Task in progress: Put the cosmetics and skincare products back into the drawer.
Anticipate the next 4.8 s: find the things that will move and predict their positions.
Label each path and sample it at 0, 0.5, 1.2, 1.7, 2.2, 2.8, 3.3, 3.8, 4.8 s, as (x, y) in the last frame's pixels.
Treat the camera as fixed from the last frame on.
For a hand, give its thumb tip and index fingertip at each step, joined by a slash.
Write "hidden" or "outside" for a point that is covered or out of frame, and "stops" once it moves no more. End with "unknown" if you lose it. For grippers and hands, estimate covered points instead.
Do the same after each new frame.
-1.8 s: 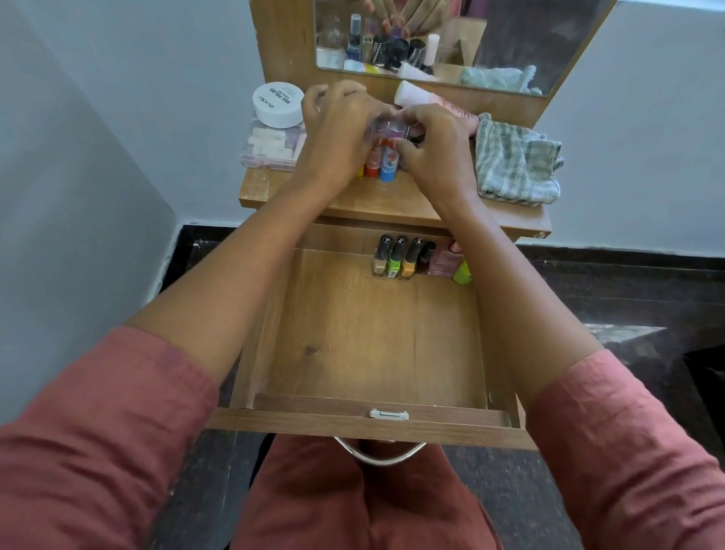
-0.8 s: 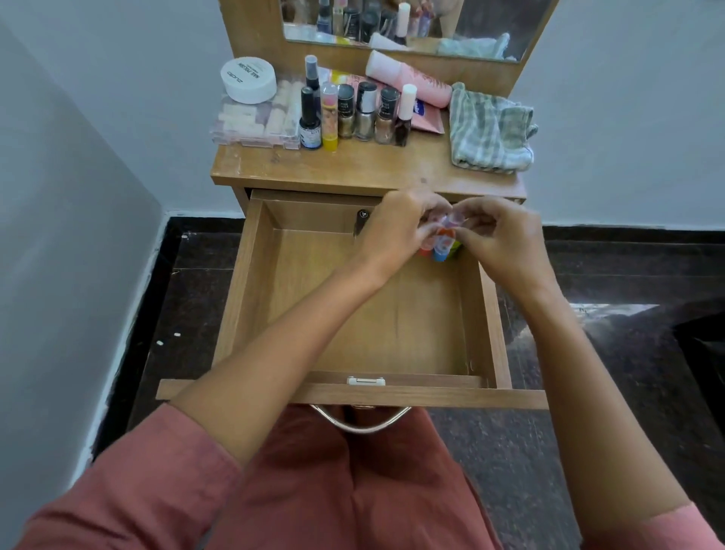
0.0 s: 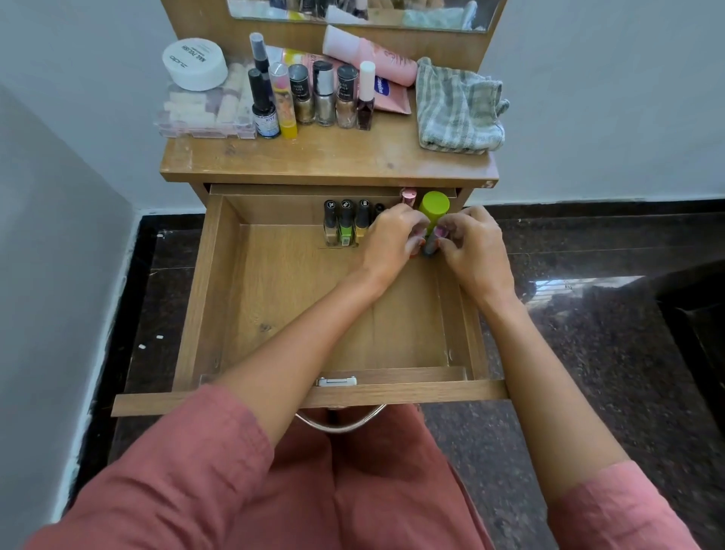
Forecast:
black nail polish bottle with white label: (263, 107) (263, 107) (263, 107) (264, 110) (280, 127) (366, 217) (388, 234) (391, 237) (385, 235)
lip balm with yellow base: (284, 105) (284, 105) (284, 105) (273, 99) (293, 119) (387, 212) (404, 236) stops
left hand: (418, 238)/(423, 225) (421, 240)/(425, 224) (368, 167)/(375, 151) (245, 74)/(253, 49) (277, 91)/(281, 79) (370, 192)/(372, 178) (393, 227)/(394, 214) (394, 228)/(397, 216) (349, 100)/(358, 87)
right hand: (440, 240)/(436, 230) (438, 242)/(441, 228) (400, 176)/(400, 160) (285, 88)/(275, 48) (310, 100)/(309, 103) (400, 193)/(392, 182) (412, 224)/(406, 217) (415, 224)/(405, 217) (389, 115)/(387, 99)

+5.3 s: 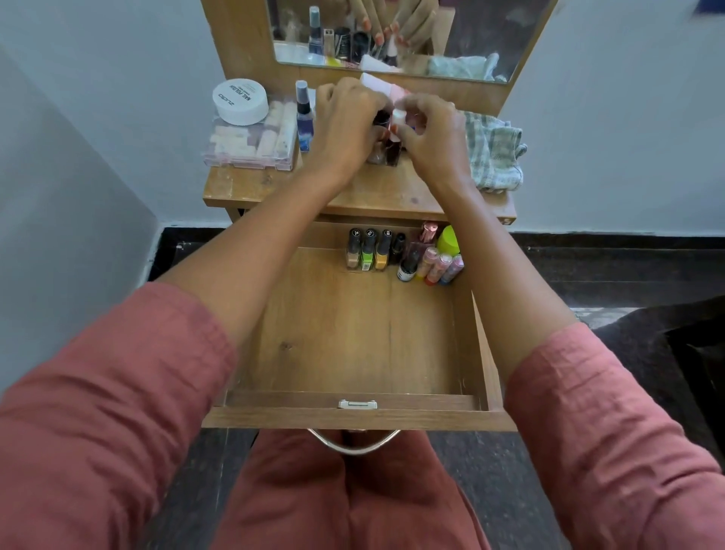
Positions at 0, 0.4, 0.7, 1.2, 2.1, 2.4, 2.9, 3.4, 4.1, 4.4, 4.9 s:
rose-gold nail polish with black cap: (378, 141) (385, 150) (386, 195) (376, 264) (380, 269) stops
dark nail polish with white cap: (395, 137) (403, 150) (407, 196) (393, 261) (395, 270) stops
gold nail polish with black cap: (335, 130) (335, 130) (335, 130) (335, 130) (335, 130) (335, 130) (344, 128) (345, 140) (348, 241) (344, 259) (347, 266)
silver nail polish with black and white cap: (356, 130) (356, 130) (356, 130) (356, 130) (356, 130) (356, 130) (355, 133) (361, 140) (363, 246) (363, 260) (364, 266)
left hand: (377, 113)/(390, 96) (391, 131)/(398, 112) (399, 182)/(405, 150) (378, 267)/(387, 250) (381, 263)/(388, 235) (358, 181)/(362, 157) (334, 121)/(352, 106) (336, 127)/(352, 115) (351, 232)/(360, 210) (345, 257)/(352, 230) (349, 265)/(346, 219)
right hand: (401, 119)/(396, 108) (410, 135)/(408, 122) (411, 179)/(405, 154) (400, 255)/(387, 246) (400, 255)/(396, 238) (388, 185)/(385, 172) (363, 126)/(353, 99) (364, 127)/(360, 119) (366, 241)/(362, 220) (366, 263)/(359, 240) (367, 271)/(360, 250)

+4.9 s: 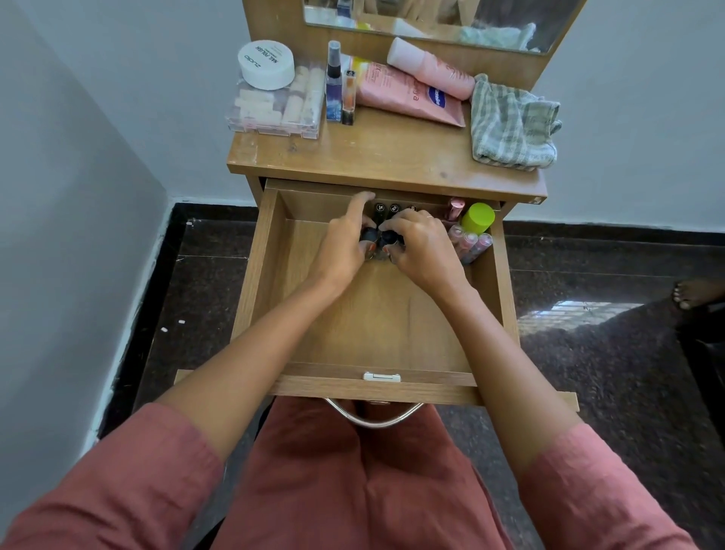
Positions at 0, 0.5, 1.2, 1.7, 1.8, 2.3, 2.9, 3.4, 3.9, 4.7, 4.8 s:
blue spray bottle: (333, 84) (333, 84) (333, 84) (333, 84) (333, 84) (333, 84) (347, 105) (427, 239) (452, 267) (469, 268) (469, 267)
slim peach perfume vial: (349, 98) (349, 98) (349, 98) (349, 98) (349, 98) (349, 98) (369, 112) (449, 235) (477, 265) stops
left hand: (372, 241)/(370, 192) (370, 244)/(370, 198) (373, 248)/(367, 201) (364, 225)/(362, 177) (360, 196)/(360, 157) (332, 60)/(327, 16) (353, 76)/(362, 60) (439, 220)/(445, 202) (456, 260)/(461, 247) (466, 259)/(477, 246) (466, 259)/(478, 246)
right hand: (390, 247)/(383, 225) (392, 243)/(384, 220) (392, 241)/(385, 217) (391, 218)/(385, 200) (389, 195)/(382, 180) (356, 80)/(355, 51) (372, 98)/(370, 88) (455, 225)/(448, 208) (483, 266)/(479, 252) (493, 264)/(486, 251) (492, 264)/(487, 252)

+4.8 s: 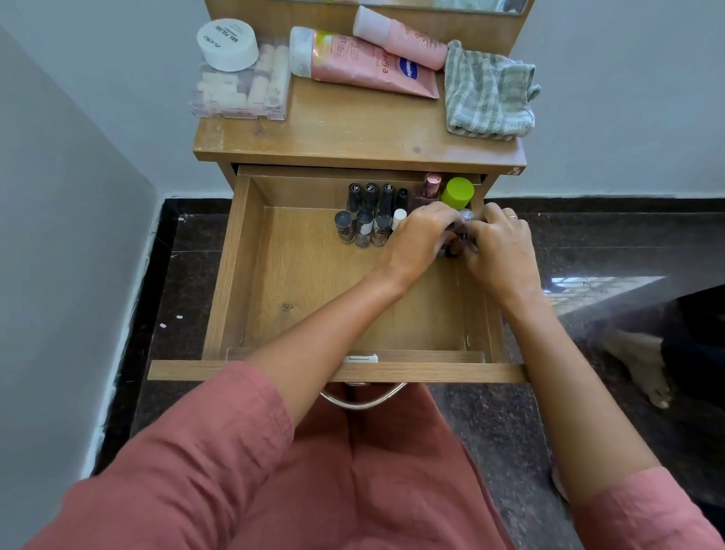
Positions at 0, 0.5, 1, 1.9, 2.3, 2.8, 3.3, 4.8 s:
clear plastic box of false nails: (242, 84) (242, 84) (242, 84) (240, 85) (221, 120) (230, 167) (243, 193) (311, 298)
round white jar: (228, 43) (228, 43) (228, 43) (223, 49) (204, 82) (208, 129) (223, 154) (297, 271)
left hand: (445, 236)/(457, 222) (442, 234)/(452, 216) (329, 150)/(337, 135) (198, 81)/(201, 79) (182, 126)/(182, 120) (191, 183)/(185, 162) (187, 137)/(196, 154) (283, 263)/(276, 267)
right hand: (473, 240)/(467, 228) (468, 238)/(463, 224) (411, 185)/(406, 184) (275, 95)/(281, 113) (260, 127)/(279, 134) (262, 172)/(281, 158) (279, 207)/(293, 190) (333, 317)/(346, 308)

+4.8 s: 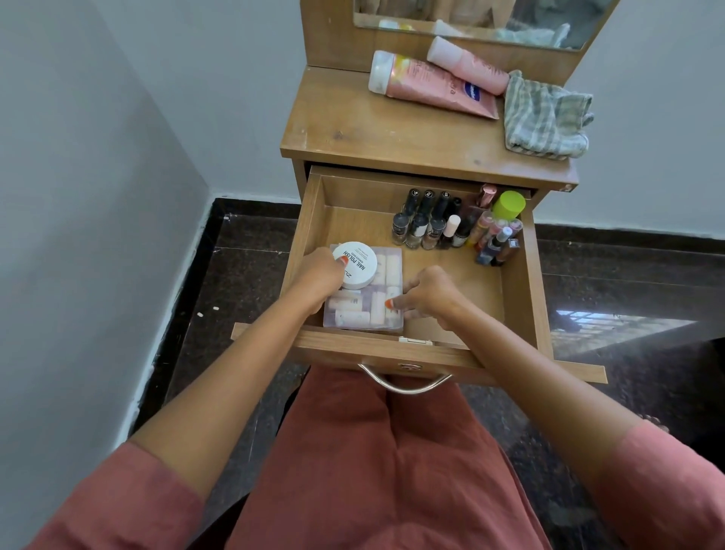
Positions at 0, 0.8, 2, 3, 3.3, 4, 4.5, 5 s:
clear plastic box of false nails: (365, 289) (364, 290) (353, 267) (358, 241) (358, 241) (346, 250) (354, 244) (354, 244)
round white jar: (353, 264) (354, 264) (346, 240) (346, 214) (345, 212) stops
left hand: (343, 255)/(334, 259) (349, 263)/(332, 241) (334, 253)/(337, 228) (334, 230)/(344, 203) (330, 222)/(341, 201) (328, 216)/(332, 206) (356, 183)/(363, 183) (390, 74)/(378, 31)
right hand: (384, 308)/(397, 301) (385, 305)/(406, 301) (368, 304)/(375, 263) (378, 270)/(378, 253) (371, 270)/(380, 261) (353, 232)/(349, 230) (380, 187)/(375, 177) (487, 84)/(493, 50)

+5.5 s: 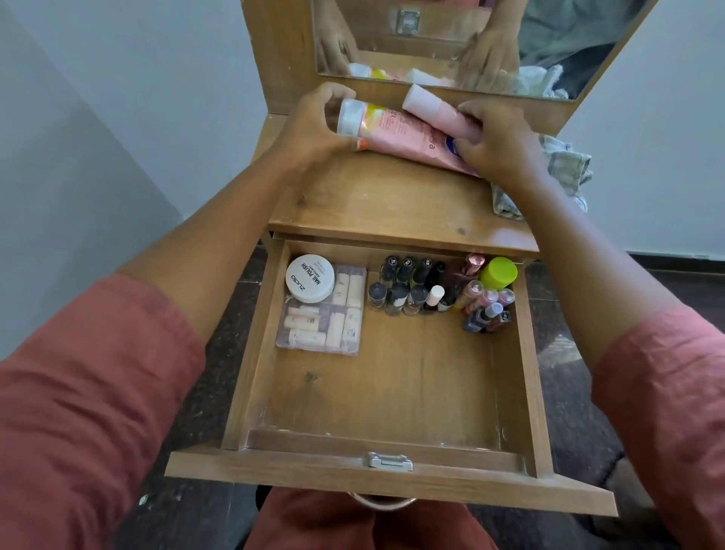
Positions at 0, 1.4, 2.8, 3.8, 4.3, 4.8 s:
pink Vaseline lotion tube: (406, 136) (405, 361) (426, 409) (424, 401) stops
small pink bottle with pale cap: (444, 115) (453, 304) (439, 339) (443, 357) (453, 360) (455, 359)
left hand: (367, 142)/(354, 97) (333, 365)/(327, 321) (371, 405)/(386, 369) (413, 351)/(414, 333) (422, 353)/(423, 337) (422, 348)/(422, 332)
right hand: (462, 143)/(453, 126) (455, 349)/(453, 286) (443, 371)/(442, 326) (502, 348)/(490, 332) (514, 359)/(503, 335) (517, 356)/(505, 337)

